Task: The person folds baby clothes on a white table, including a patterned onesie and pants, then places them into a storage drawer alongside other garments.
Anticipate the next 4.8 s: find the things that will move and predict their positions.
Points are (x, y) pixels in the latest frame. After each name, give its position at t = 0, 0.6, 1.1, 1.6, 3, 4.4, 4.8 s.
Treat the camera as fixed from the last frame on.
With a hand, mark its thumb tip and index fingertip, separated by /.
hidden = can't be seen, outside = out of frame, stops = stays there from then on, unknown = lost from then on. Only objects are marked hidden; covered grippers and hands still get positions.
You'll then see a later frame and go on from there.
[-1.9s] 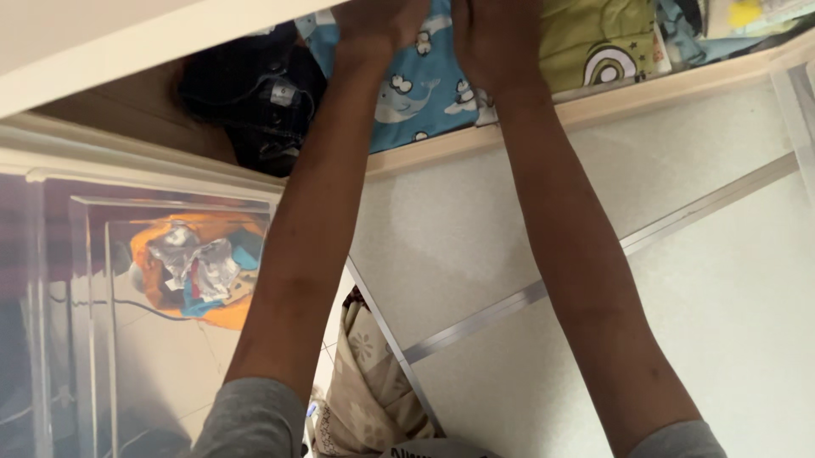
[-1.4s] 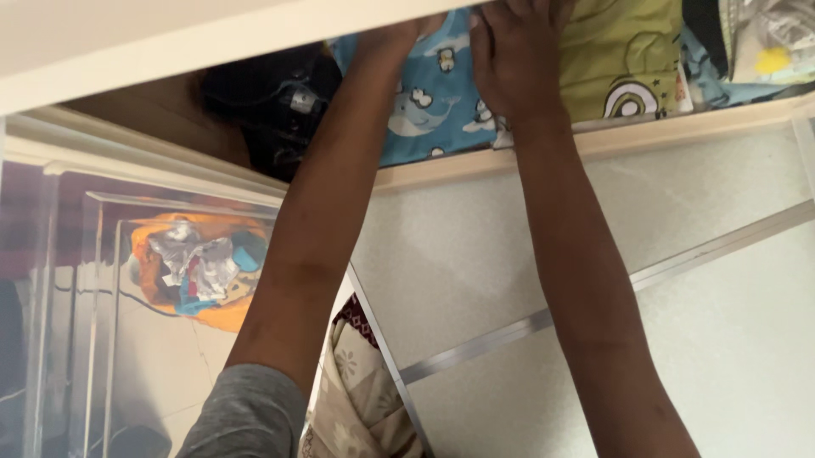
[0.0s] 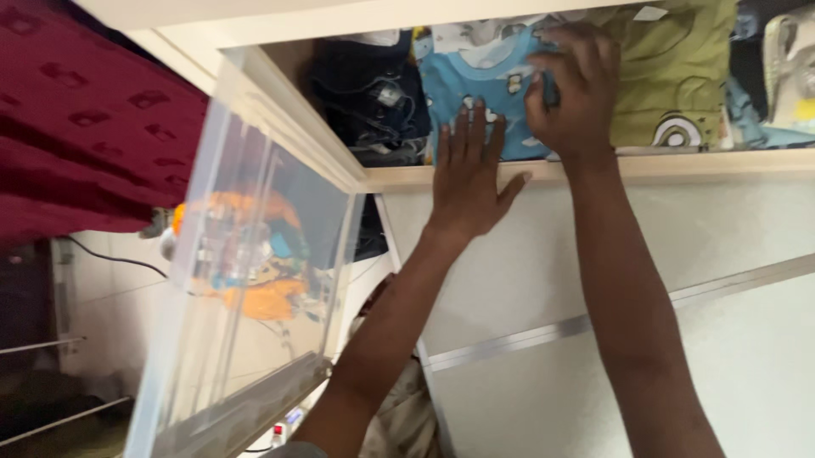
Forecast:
left hand: (526, 178)/(498, 119) (485, 209)/(474, 161) (482, 199)/(463, 172) (507, 197)/(488, 173) (811, 160)/(778, 111) unknown
right hand: (536, 79)/(535, 61) (402, 164)/(384, 126) (515, 197)/(527, 170) (513, 209)/(530, 168) (671, 273)/(676, 259) (750, 306)/(772, 288) (776, 325)/(799, 302)

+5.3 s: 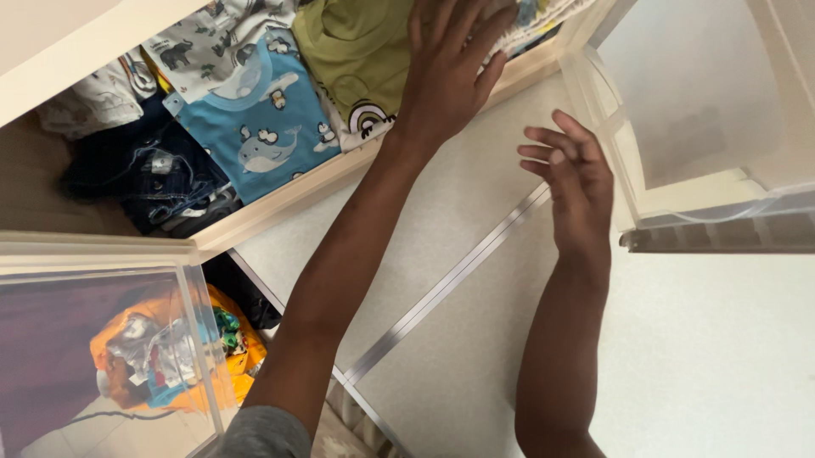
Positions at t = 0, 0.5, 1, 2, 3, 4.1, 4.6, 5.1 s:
beige giraffe-print baby pants: (525, 18) (511, 8) (479, 39) (467, 88) (432, 23) hidden hidden hidden
clear cabinet door with white paper: (707, 121) (729, 111) (714, 116) (697, 158) (700, 134) (657, 43) (674, 51) (691, 52)
left hand: (504, 53)/(508, 8) (474, 3)/outside (447, 52)/(437, 39) (475, 123)/(436, 57) (437, 105)/(424, 54) unknown
right hand: (552, 151)/(554, 116) (537, 79)/(537, 58) (555, 69)/(562, 46) (538, 94)/(542, 57) (503, 85)/(523, 23) (546, 91)/(561, 32) (551, 92)/(564, 31) (570, 96)/(581, 40)

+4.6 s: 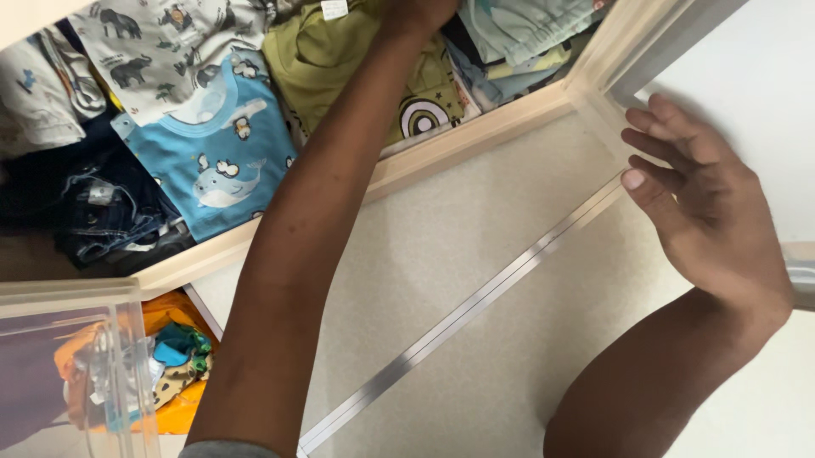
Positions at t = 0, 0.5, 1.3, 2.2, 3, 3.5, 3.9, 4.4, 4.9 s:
mint green car-print baby pants: (528, 25) (528, 25) outside (663, 70) (490, 309) (501, 384) outside outside outside
clear cabinet door with white paper: (751, 108) (763, 107) (807, 76) (810, 110) (811, 137) stops
right hand: (624, 174)/(652, 99) (649, 183)/(671, 112) (672, 179)/(695, 102) (647, 189)/(667, 125) (538, 232)/(542, 167) (538, 285)/(531, 244) outside/(581, 453) outside outside

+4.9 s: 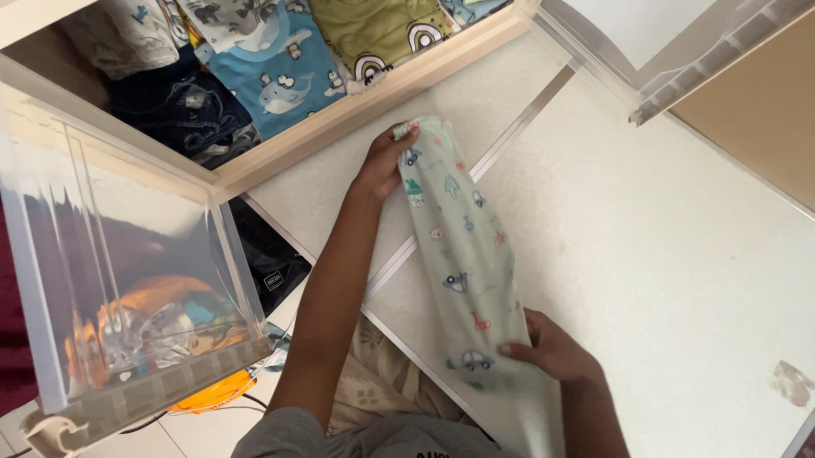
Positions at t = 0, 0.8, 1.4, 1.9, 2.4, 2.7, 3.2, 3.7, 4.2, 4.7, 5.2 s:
mint green car-print baby pants: (461, 248) (459, 258) (459, 258) (454, 246) (452, 240) (443, 240) (451, 263) (452, 256) (438, 235) (440, 219) (433, 216)
left hand: (415, 130)/(422, 128) (419, 162)/(388, 129) (483, 251)/(483, 214) (460, 203)/(444, 152) (460, 230)/(440, 181) (477, 300)/(463, 247) (519, 388)/(521, 329) (499, 372)/(510, 349) (438, 255)/(452, 254) (419, 195)/(403, 167) (417, 222)/(389, 188)
right hand: (501, 341)/(492, 313) (520, 337)/(542, 316) (465, 307)/(469, 274) (455, 294)/(476, 256) (454, 295)/(474, 258) (459, 259)/(456, 226) (404, 209)/(393, 170) (456, 209)/(437, 190) (488, 302)/(469, 273) (448, 184)/(449, 185) (449, 185)/(456, 181)

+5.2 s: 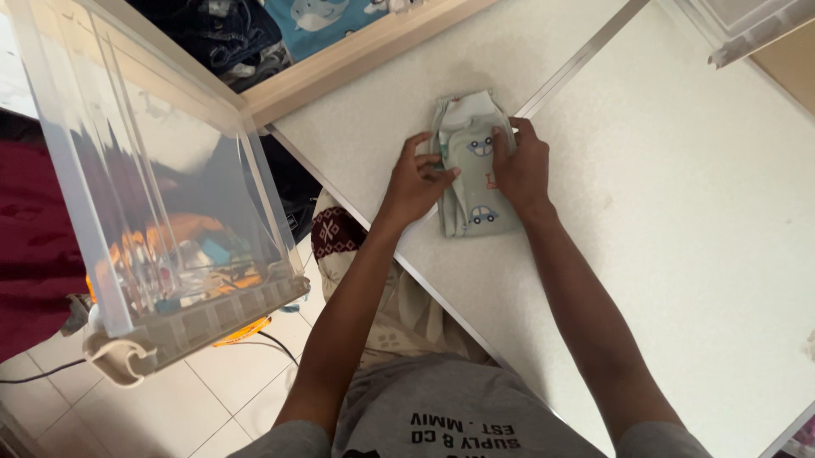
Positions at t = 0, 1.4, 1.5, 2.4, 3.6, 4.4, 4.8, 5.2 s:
mint green car-print baby pants: (474, 165) (566, 265) (599, 263) (542, 220) (534, 227) (540, 229) (547, 236) (541, 233)
left hand: (457, 170)/(427, 132) (489, 268)/(506, 244) (485, 270)/(497, 251) (492, 177)/(489, 138) (508, 288)/(522, 241) (487, 249)/(486, 213) (437, 203)/(415, 174) (437, 200)/(418, 181)
right hand: (497, 131)/(503, 127) (713, 312)/(716, 284) (758, 267)/(747, 230) (650, 278)/(696, 271) (541, 248)/(550, 213) (591, 265)/(635, 230) (600, 284)/(640, 253) (661, 280)/(700, 282)

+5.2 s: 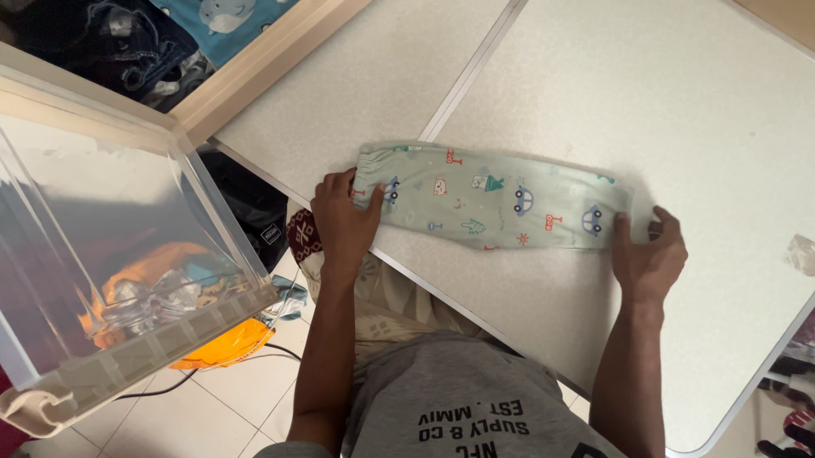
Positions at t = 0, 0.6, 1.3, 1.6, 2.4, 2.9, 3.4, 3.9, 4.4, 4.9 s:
mint green car-print baby pants: (494, 197) (436, 189) (435, 188) (434, 189) (437, 191) (435, 192) (437, 192) (431, 195) (445, 208) (418, 197)
left hand: (383, 187)/(361, 172) (435, 235)/(417, 185) (387, 185)/(369, 164) (383, 182)/(361, 159) (431, 231)/(424, 211) (455, 217)/(454, 194) (452, 192)/(443, 153) (477, 234)/(471, 197) (491, 267)/(492, 221) (432, 219)/(411, 201)
right hand: (620, 218)/(656, 212) (448, 182)/(462, 157) (467, 238)/(465, 218) (477, 238)/(474, 228) (481, 250)/(476, 228) (483, 227)/(474, 209) (460, 213)/(472, 172) (501, 210)/(515, 195) (504, 225)/(502, 227) (465, 220)/(463, 190)

